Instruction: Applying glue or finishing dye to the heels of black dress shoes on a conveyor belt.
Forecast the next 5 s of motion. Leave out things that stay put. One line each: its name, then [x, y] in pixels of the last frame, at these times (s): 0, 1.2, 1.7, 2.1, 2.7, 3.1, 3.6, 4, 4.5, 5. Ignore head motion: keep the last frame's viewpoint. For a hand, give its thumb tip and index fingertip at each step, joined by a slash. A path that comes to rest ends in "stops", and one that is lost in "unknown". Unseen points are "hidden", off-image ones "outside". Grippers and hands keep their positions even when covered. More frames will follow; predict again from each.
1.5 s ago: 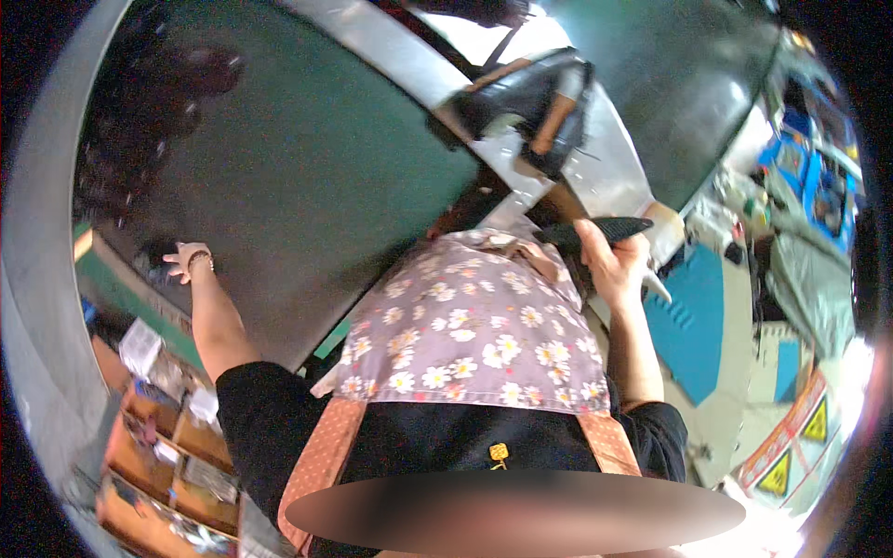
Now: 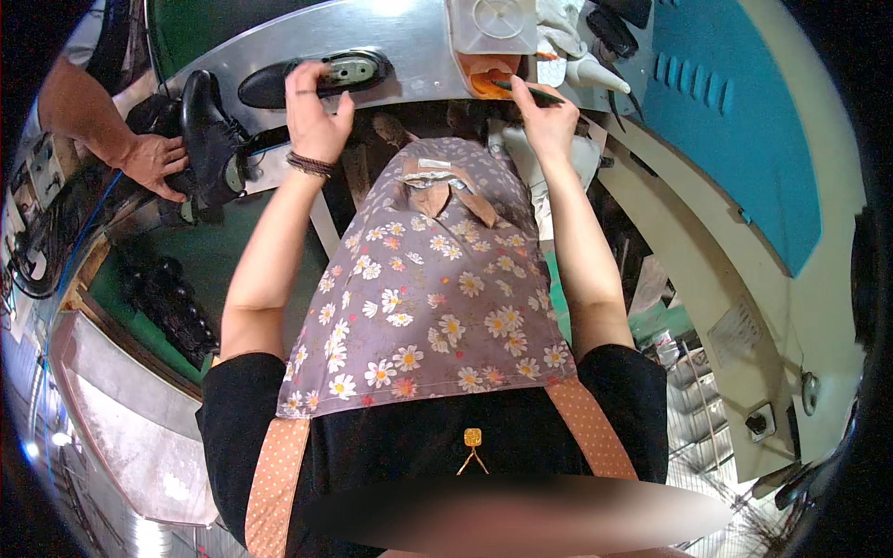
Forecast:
teal-handled brush: [530, 92] [587, 103] [564, 262] [540, 286] [623, 337] [537, 379] [549, 388] [536, 392] [534, 339] [577, 333]
black dress shoe: [310, 80] [307, 150] [250, 396] [259, 427] [263, 466] [275, 479] [285, 480] [286, 491] [275, 501] [296, 549]
left hand: [345, 95]/[332, 69] [357, 157]/[332, 59] [352, 266]/[327, 130] [356, 296]/[327, 158] [357, 321]/[324, 157] [358, 342]/[337, 169] [365, 336]/[346, 168] [364, 350]/[348, 171] [360, 347]/[342, 179] [357, 327]/[321, 173]
right hand: [511, 83]/[520, 86] [609, 82]/[572, 97] [600, 280]/[543, 225] [549, 306]/[522, 244] [593, 343]/[613, 294] [504, 411]/[530, 317] [528, 408]/[543, 293] [487, 430]/[518, 314] [489, 352]/[507, 279] [538, 315]/[542, 264]

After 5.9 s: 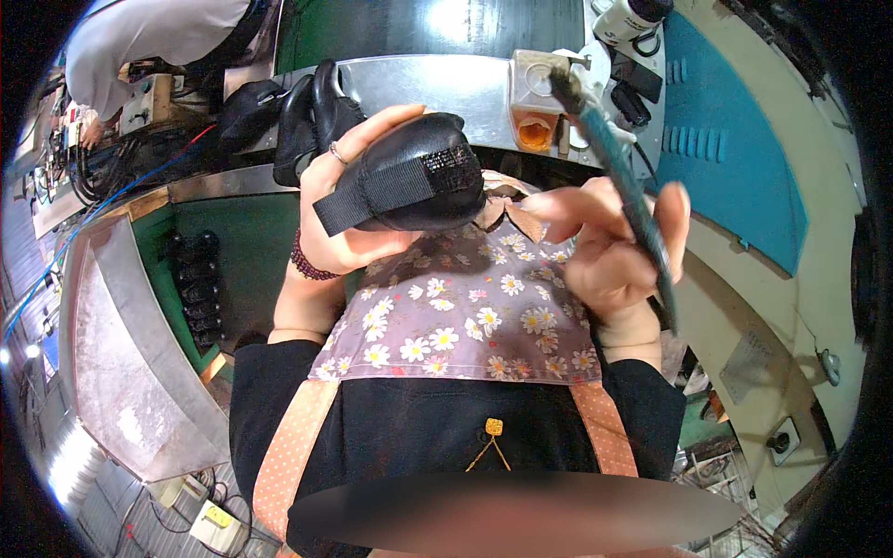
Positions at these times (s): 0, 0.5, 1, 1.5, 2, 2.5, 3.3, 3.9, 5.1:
teal-handled brush: [618, 188] [530, 209] [600, 94] [522, 84] [374, 67] [318, 56] [357, 33] [513, 35] [583, 137]
black dress shoe: [407, 176] [422, 187] [399, 221] [334, 259] [244, 296] [234, 342] [231, 372] hidden hidden
black dress shoe: [293, 128] [293, 128] [293, 128] [293, 128] [293, 128] [293, 128] [293, 128] [281, 105] [334, 158]
left hand: [426, 237]/[417, 106] [423, 236]/[423, 120] [418, 256]/[416, 150] [368, 304]/[325, 166] [283, 305]/[201, 264] [221, 338]/[215, 364] [257, 340]/[250, 346] [315, 140]/[287, 107] [352, 201]/[302, 160]
right hand: [637, 213]/[619, 131] [589, 228]/[539, 154] [624, 116]/[597, 66] [554, 91]/[500, 118] [368, 70]/[364, 49] [314, 56]/[305, 43] [341, 36]/[342, 24] [480, 36]/[476, 14] [573, 125]/[575, 131]

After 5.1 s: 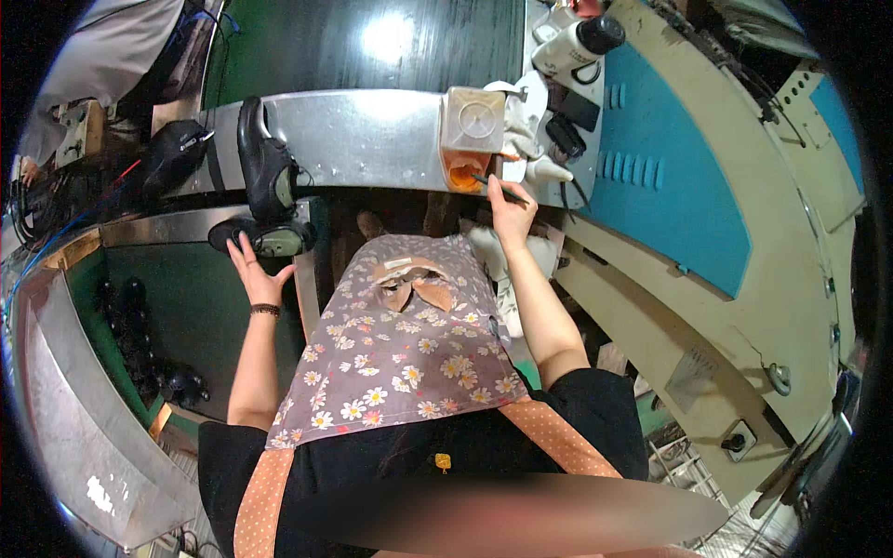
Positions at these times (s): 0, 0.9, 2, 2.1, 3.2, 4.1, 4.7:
teal-handled brush: [500, 190] [497, 194] [461, 293] [461, 295] [458, 335] [454, 336] [461, 307]
black dress shoe: [262, 237] [263, 238] [347, 278] [349, 279] [349, 295] [353, 301] [353, 305]
left hand: [288, 263]/[238, 232] [275, 250]/[285, 216] [348, 319]/[338, 224] [348, 320]/[338, 225] [345, 349]/[345, 234] [347, 360]/[351, 246] [346, 358]/[349, 254]
right hand: [488, 180]/[492, 183] [487, 184]/[495, 198] [465, 293]/[451, 280] [466, 295]/[452, 281] [418, 347]/[445, 318] [414, 338]/[446, 320] [430, 282]/[452, 283]

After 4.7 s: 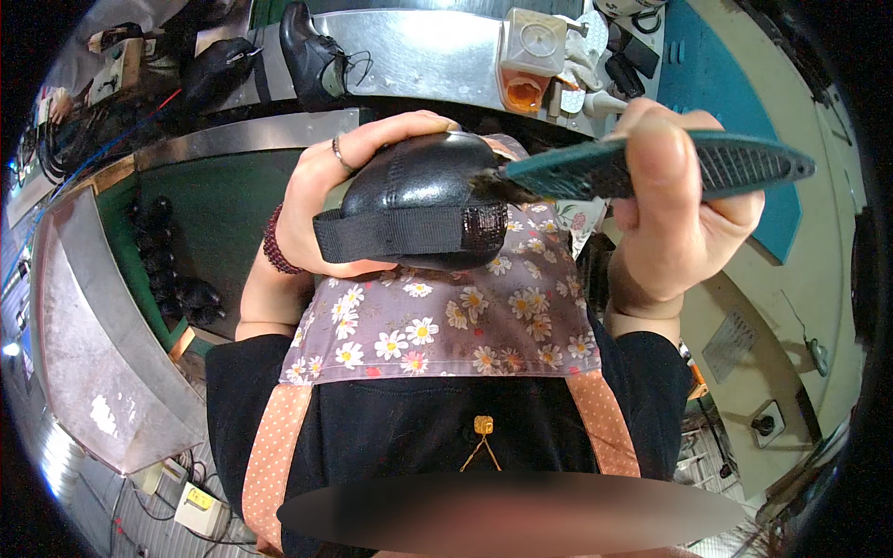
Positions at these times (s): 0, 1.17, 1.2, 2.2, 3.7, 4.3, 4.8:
teal-handled brush: [645, 167] [608, 311] [609, 312] [605, 350] [544, 122] [492, 66] [497, 77]
black dress shoe: [419, 201] [414, 166] [415, 168] [416, 180] [237, 212] [235, 250] [222, 253]
left hand: [411, 264]/[432, 123] [403, 234]/[409, 95] [403, 231]/[409, 94] [402, 238]/[413, 101] [348, 206]/[341, 146] [283, 228]/[253, 235] [237, 235]/[210, 262]
right hand: [619, 115]/[619, 142] [551, 377]/[616, 271] [542, 376]/[615, 275] [534, 394]/[595, 295] [497, 167]/[495, 138] [463, 64]/[486, 83] [470, 78]/[494, 90]

